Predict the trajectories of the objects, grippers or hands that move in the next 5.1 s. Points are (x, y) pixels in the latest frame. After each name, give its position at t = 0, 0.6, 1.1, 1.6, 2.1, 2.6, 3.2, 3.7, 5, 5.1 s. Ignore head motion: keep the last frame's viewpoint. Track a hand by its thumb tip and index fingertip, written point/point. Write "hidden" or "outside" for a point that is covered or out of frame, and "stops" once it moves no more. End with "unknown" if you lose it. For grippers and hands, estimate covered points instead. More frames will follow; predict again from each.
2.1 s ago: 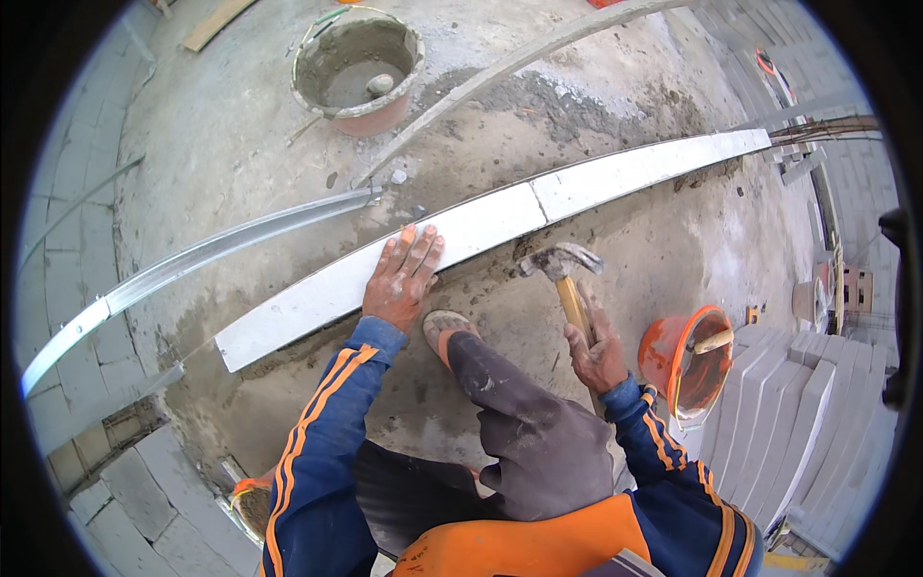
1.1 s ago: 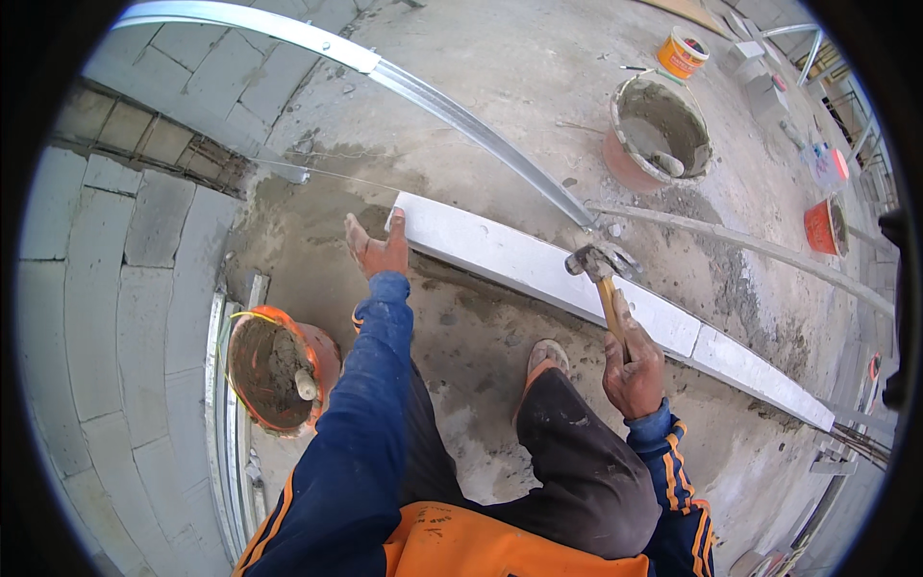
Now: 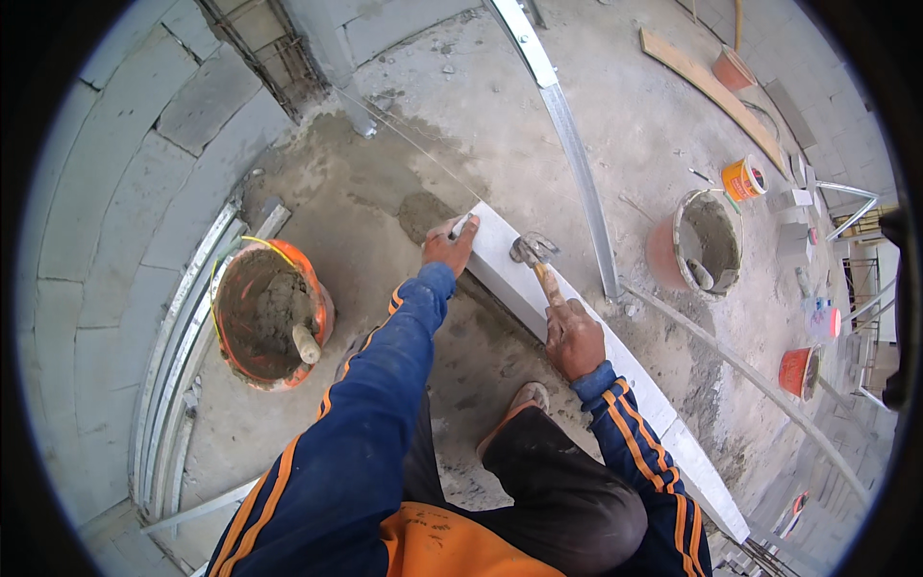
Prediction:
claw hammer with wooden handle: (548, 283) (533, 270) (539, 276) (592, 340) (644, 432) (662, 455) (658, 433) (471, 167) hidden hidden
left hand: (478, 221)/(462, 220) (478, 221)/(461, 225) (478, 222)/(462, 222) (530, 302)/(532, 256) (565, 358)/(596, 346) (562, 352)/(600, 348) (579, 374)/(606, 338) (520, 268)/(486, 263) (398, 303)/(404, 265) (353, 294)/(356, 261)
right hand: (557, 315)/(558, 280) (538, 308)/(536, 275) (544, 309)/(542, 293) (586, 384)/(594, 355) (619, 452)/(648, 435) (638, 467)/(660, 455) (642, 449)/(665, 429) (494, 183)/(479, 164) (555, 498)/(555, 498) (561, 490)/(559, 490)

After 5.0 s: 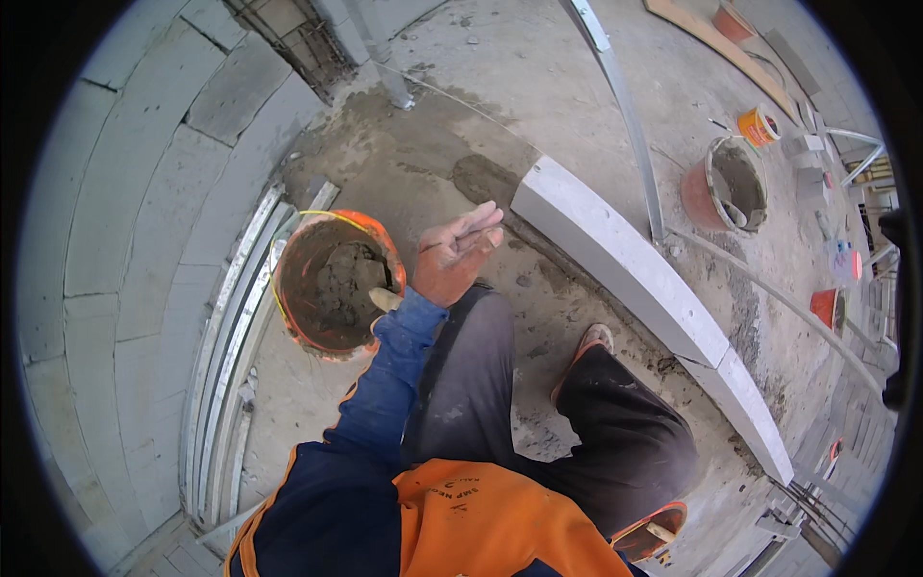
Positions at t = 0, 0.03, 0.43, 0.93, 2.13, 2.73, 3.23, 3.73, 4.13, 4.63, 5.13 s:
orange mortar bucket with yellow handle: (337, 284) (337, 284) (351, 275) (367, 261) (367, 254) (339, 269) (339, 296) stops
trowel with wooden handle: (374, 294) (374, 294) (374, 294) (389, 257) (410, 285) (385, 251) (383, 115) (381, 122) (417, 150) (374, 119) (406, 135)
left hand: (490, 243)/(485, 210) (444, 239)/(438, 210) (292, 289)/(303, 294) (321, 277)/(314, 270) (347, 227)/(339, 248) (277, 274)/(286, 288) (276, 313)/(285, 333) stops
right hand: (621, 437)/(620, 438) (628, 427)/(625, 428) (503, 282)/(502, 266) (428, 268)/(417, 246) (437, 300)/(433, 286) (430, 264)/(425, 256) (406, 148)/(404, 124) (382, 136)/(390, 137) (420, 157)/(421, 157) (372, 138)/(377, 136) (408, 144)/(409, 151)

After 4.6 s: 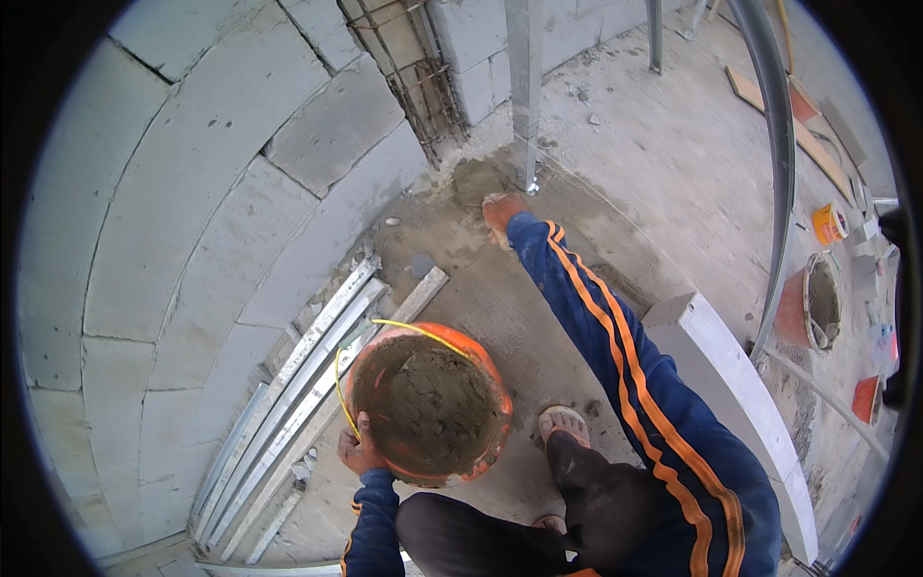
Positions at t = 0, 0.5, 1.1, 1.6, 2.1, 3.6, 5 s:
trowel with wooden handle: (487, 201) (525, 228) (582, 297) (538, 257) (572, 280) (600, 284) (595, 325)
left hand: (361, 416)/(365, 436) (363, 416)/(367, 437) (357, 412)/(367, 427) (353, 413)/(366, 425) (355, 408)/(367, 412) (334, 415)/(359, 408) (344, 414)/(360, 413)
right hand: (482, 222)/(486, 219) (524, 237)/(522, 244) (580, 303)/(579, 293) (570, 270)/(556, 254) (590, 303)/(589, 280) (601, 319)/(611, 303) (592, 349)/(601, 347)

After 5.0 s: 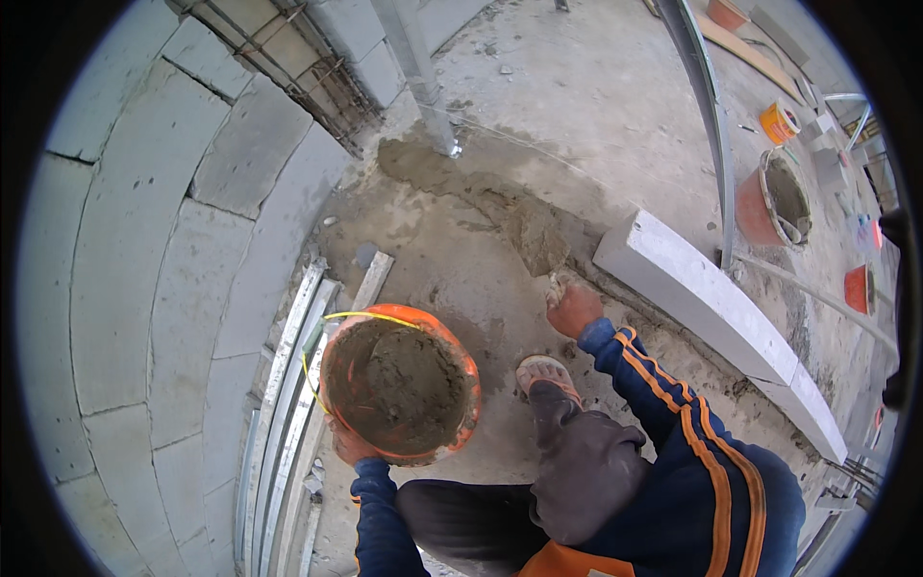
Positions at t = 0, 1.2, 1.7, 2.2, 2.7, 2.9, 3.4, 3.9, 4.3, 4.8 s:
trowel with wooden handle: (549, 268) (444, 206) (544, 260) (544, 223) (547, 278) (536, 265) (567, 299) (551, 288) (508, 240) (575, 323)
left hand: (330, 417)/(347, 412) (328, 416)/(348, 414) (344, 419)/(327, 415) (330, 413)/(345, 411) (345, 418)/(323, 414) (344, 420)/(319, 413) (334, 417)/(335, 413) (338, 415)/(333, 415) (340, 418)/(325, 414) (347, 418)/(313, 411)
right hand: (552, 293)/(562, 289) (444, 222)/(452, 233) (535, 265)/(543, 282) (539, 244)/(550, 241) (535, 279)/(532, 296) (528, 267)/(518, 286) (565, 314)/(574, 320) (544, 310)/(558, 308) (509, 264)/(509, 257) (583, 352)/(590, 341)

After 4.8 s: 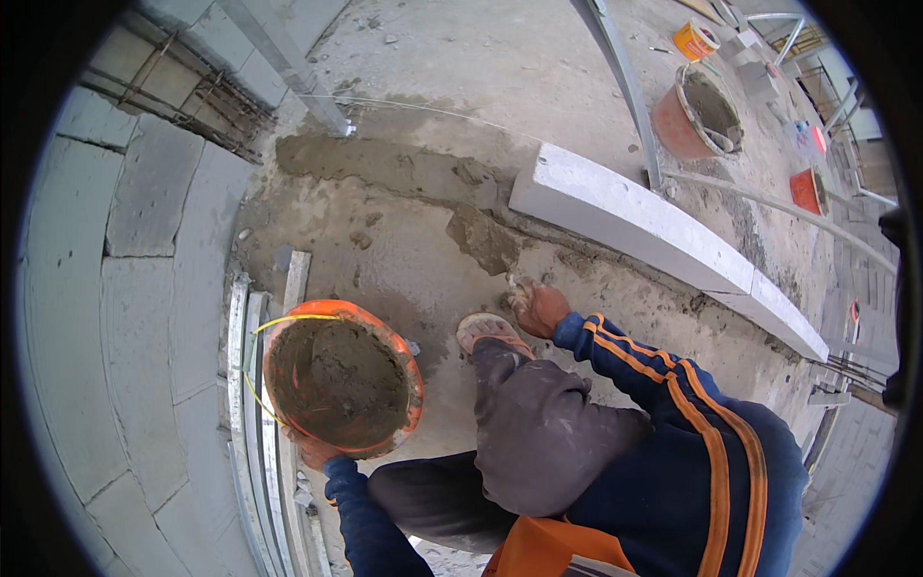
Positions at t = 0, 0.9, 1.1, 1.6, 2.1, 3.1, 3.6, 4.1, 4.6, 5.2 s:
orange mortar bucket with yellow handle: (342, 378) (331, 377) (334, 376) (343, 375) (356, 371) (361, 378) (359, 379) stops
trowel with wooden handle: (505, 273) (626, 307) (596, 298) (496, 278) (398, 271) (414, 278) (326, 189) (346, 201) (345, 182) (396, 192)
left hand: (311, 424)/(278, 426) (308, 417)/(272, 421) (309, 419)/(275, 421) (310, 424)/(280, 424) (287, 428)/(310, 415) (291, 433)/(315, 422) stops
right hand: (519, 300)/(525, 288) (595, 323)/(600, 329) (566, 319)/(571, 322) (476, 290)/(484, 293) (398, 270)/(390, 284) (417, 275)/(422, 289) (324, 208)/(332, 205) (344, 199)/(340, 216) (337, 181)/(338, 197) (391, 189)/(397, 213)

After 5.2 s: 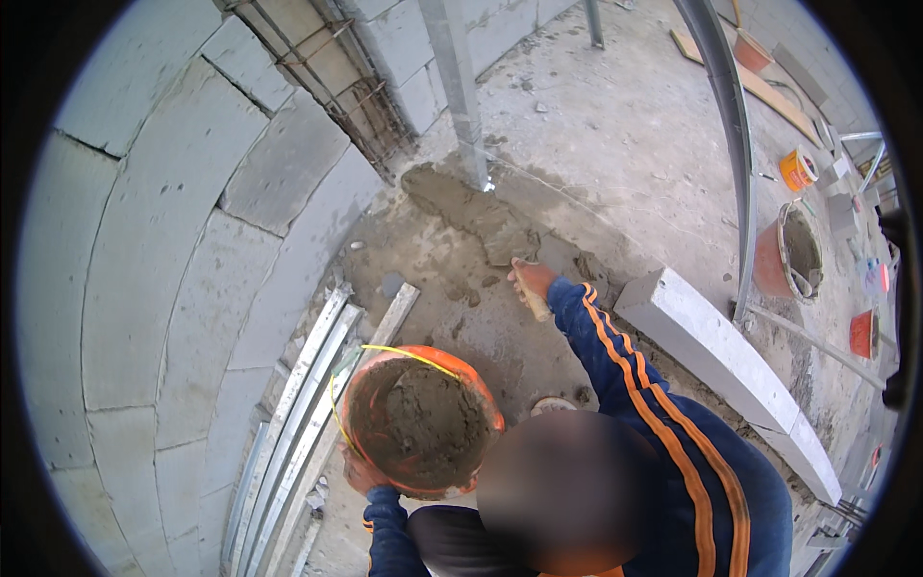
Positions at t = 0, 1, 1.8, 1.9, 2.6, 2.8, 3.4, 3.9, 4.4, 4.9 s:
trowel with wooden handle: (515, 261) (573, 304) (552, 319) (535, 310) (460, 216) (474, 225) (524, 259) (556, 288) (509, 220) (515, 225)
right hand: (512, 257)/(509, 280) (567, 304)/(563, 321) (551, 317)/(542, 340) (537, 313)/(530, 337) (450, 217)/(453, 231) (465, 222)/(471, 241) (525, 260)/(531, 281) (552, 330)/(562, 318) (517, 249)/(526, 242) (519, 249)/(534, 243)

